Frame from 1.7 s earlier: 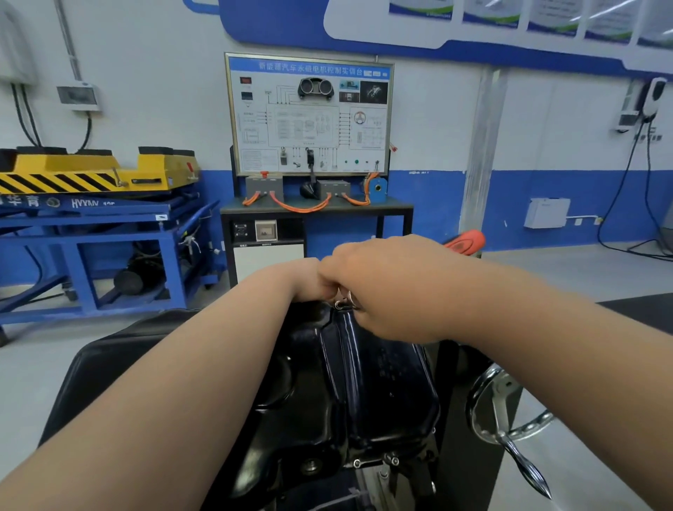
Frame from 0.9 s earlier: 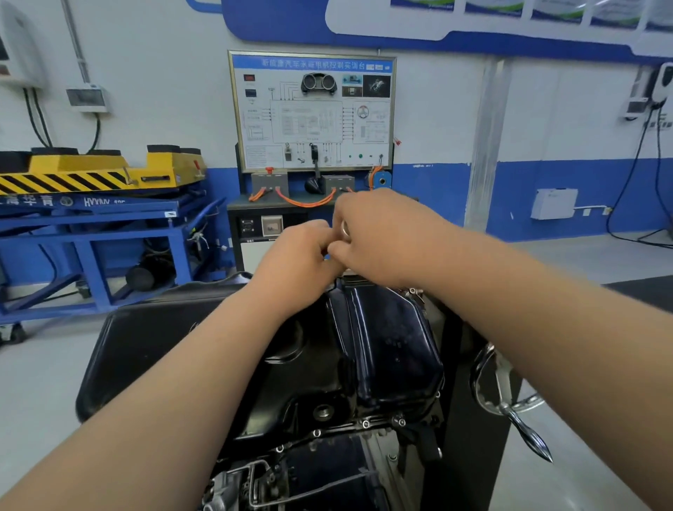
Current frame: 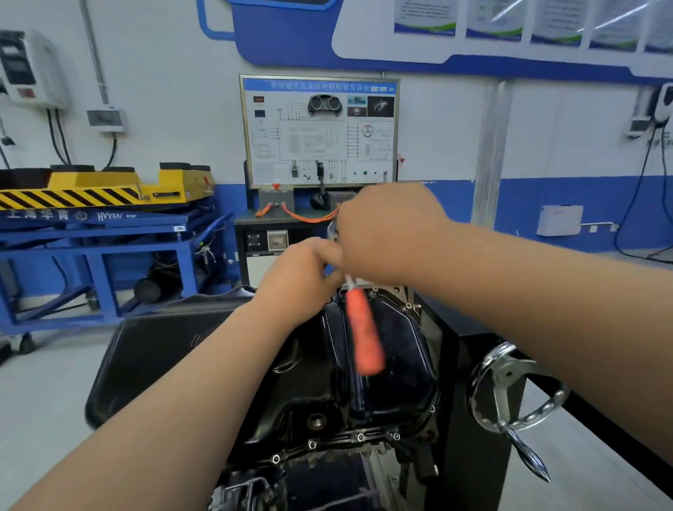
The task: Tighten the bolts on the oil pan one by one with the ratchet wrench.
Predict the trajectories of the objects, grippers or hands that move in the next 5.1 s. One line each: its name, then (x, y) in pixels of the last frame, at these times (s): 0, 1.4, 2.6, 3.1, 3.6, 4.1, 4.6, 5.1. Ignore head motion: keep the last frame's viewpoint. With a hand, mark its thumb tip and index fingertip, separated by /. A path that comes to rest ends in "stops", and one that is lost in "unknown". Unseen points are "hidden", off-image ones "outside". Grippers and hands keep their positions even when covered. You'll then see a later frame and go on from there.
ratchet wrench with red handle and extension: (342, 248) (348, 254) (357, 151) (333, 192) (353, 198) (369, 190) (369, 193) (385, 195)
left hand: (337, 265)/(349, 273) (344, 255)/(344, 256) (283, 259)/(298, 268) (286, 257)/(296, 269) (309, 278)/(309, 281) (304, 291)/(312, 290) (311, 294)/(311, 295) (311, 289)/(313, 293)
right hand: (319, 234)/(359, 242) (321, 235)/(368, 236) (338, 152)/(350, 161) (312, 194)/(321, 202) (331, 199)/(339, 208) (347, 194)/(354, 202) (346, 195)/(354, 204) (360, 199)/(367, 209)

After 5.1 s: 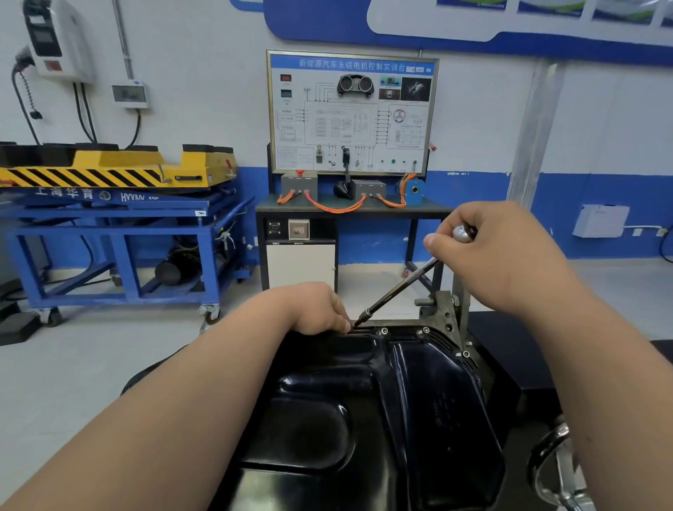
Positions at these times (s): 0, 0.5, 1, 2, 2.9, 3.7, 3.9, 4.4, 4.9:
ratchet wrench with red handle and extension: (464, 233) (473, 228) (458, 229) (420, 242) (369, 286) (363, 307) (366, 292) (342, 288) (353, 270)
left hand: (349, 324)/(350, 327) (349, 323)/(346, 324) (354, 329)/(349, 329) (345, 306)/(340, 323) (346, 311)/(334, 321) (337, 296)/(338, 307) (332, 285)/(341, 289) (349, 305)/(347, 316) (353, 299)/(359, 305)
right hand: (428, 234)/(438, 249) (436, 228)/(443, 246) (421, 230)/(432, 245) (389, 240)/(401, 251) (359, 288)/(338, 287) (352, 298)/(343, 289) (342, 286)/(348, 277) (323, 281)/(343, 261) (337, 273)/(379, 267)

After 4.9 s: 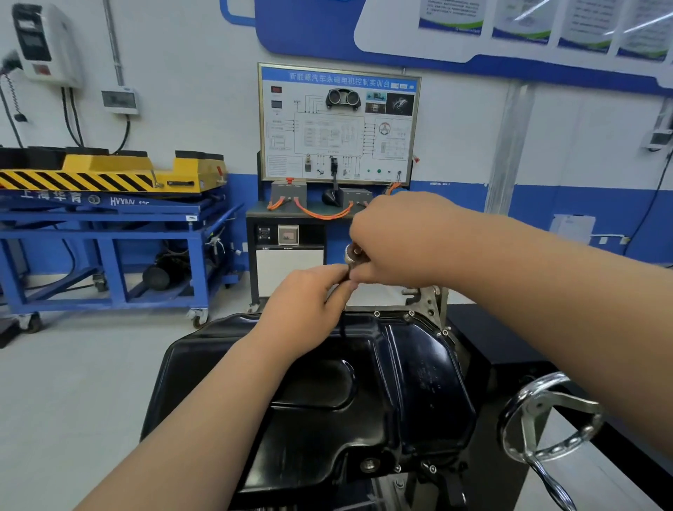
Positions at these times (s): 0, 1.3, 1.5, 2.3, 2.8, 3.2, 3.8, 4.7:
ratchet wrench with red handle and extension: (355, 255) (353, 261) (359, 286) (385, 198) (351, 238) (336, 248) (342, 249) (336, 240)
left hand: (354, 280)/(358, 285) (355, 278)/(349, 285) (355, 282)/(365, 294) (279, 257)/(286, 261) (306, 292)/(308, 294) (302, 283)/(300, 303) (309, 308)/(306, 308) (310, 313)/(313, 315)
right hand: (344, 256)/(377, 250) (355, 249)/(358, 254) (337, 260)/(384, 266) (370, 199)/(367, 208) (335, 230)/(337, 234) (323, 240)/(326, 243) (329, 241)/(331, 245) (337, 224)/(337, 229)

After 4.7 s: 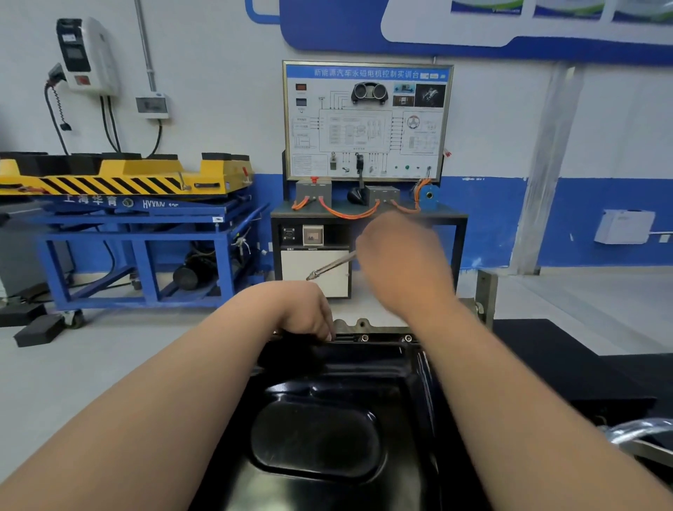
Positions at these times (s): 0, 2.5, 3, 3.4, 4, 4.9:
ratchet wrench with red handle and extension: (360, 253) (305, 324) (297, 298) (313, 289) (311, 283) (356, 183)
right hand: (361, 234)/(361, 239) (299, 305)/(282, 294) (289, 285)/(295, 275) (306, 267)/(311, 269) (295, 272)/(302, 268) (334, 176)/(334, 188)

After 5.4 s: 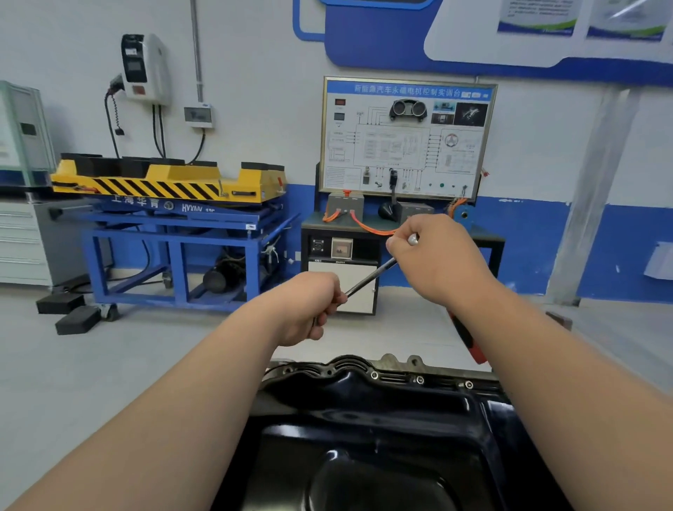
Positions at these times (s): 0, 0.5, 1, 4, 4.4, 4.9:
ratchet wrench with red handle and extension: (411, 240) (388, 278) (385, 284) hidden hidden (362, 295)
small silver bolt: (314, 321) (321, 346) (327, 371) hidden hidden hidden
left hand: (332, 300)/(342, 305) (332, 337)/(331, 333) (322, 355)/(334, 367) (322, 349)/(316, 349) (348, 357)/(330, 362) (345, 353)/(335, 360)
right hand: (391, 234)/(389, 246) (376, 264)/(375, 271) (374, 269)/(373, 277) (330, 333)/(313, 305) (339, 306)/(336, 301) (354, 335)/(407, 324)

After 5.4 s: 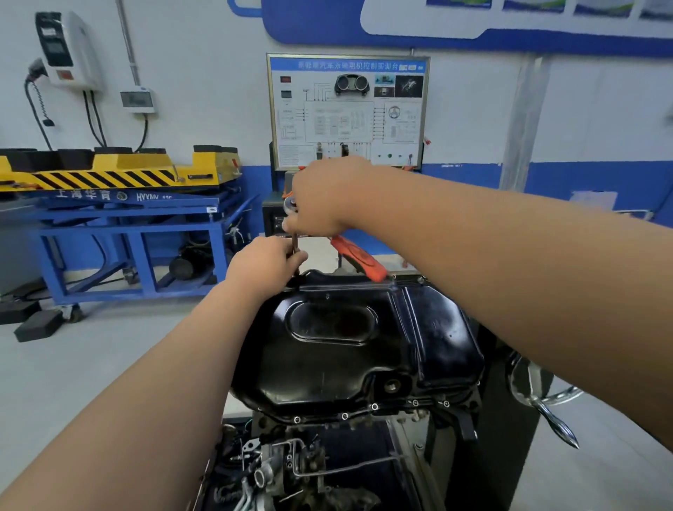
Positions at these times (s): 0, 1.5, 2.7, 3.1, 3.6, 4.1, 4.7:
ratchet wrench with red handle and extension: (293, 206) (290, 210) (291, 215) (291, 218) (275, 221) (281, 217) (293, 160)
left hand: (303, 248)/(290, 266) (305, 265)/(292, 273) (301, 261)/(300, 266) (301, 259)/(309, 262) (301, 255)/(305, 263) (298, 258)/(305, 260) (259, 251)/(269, 253)
right hand: (284, 207)/(314, 205) (288, 201)/(305, 200) (294, 202)/(297, 210) (292, 202)/(292, 212) (281, 209)/(283, 211) (273, 219)/(297, 210) (289, 169)/(307, 171)

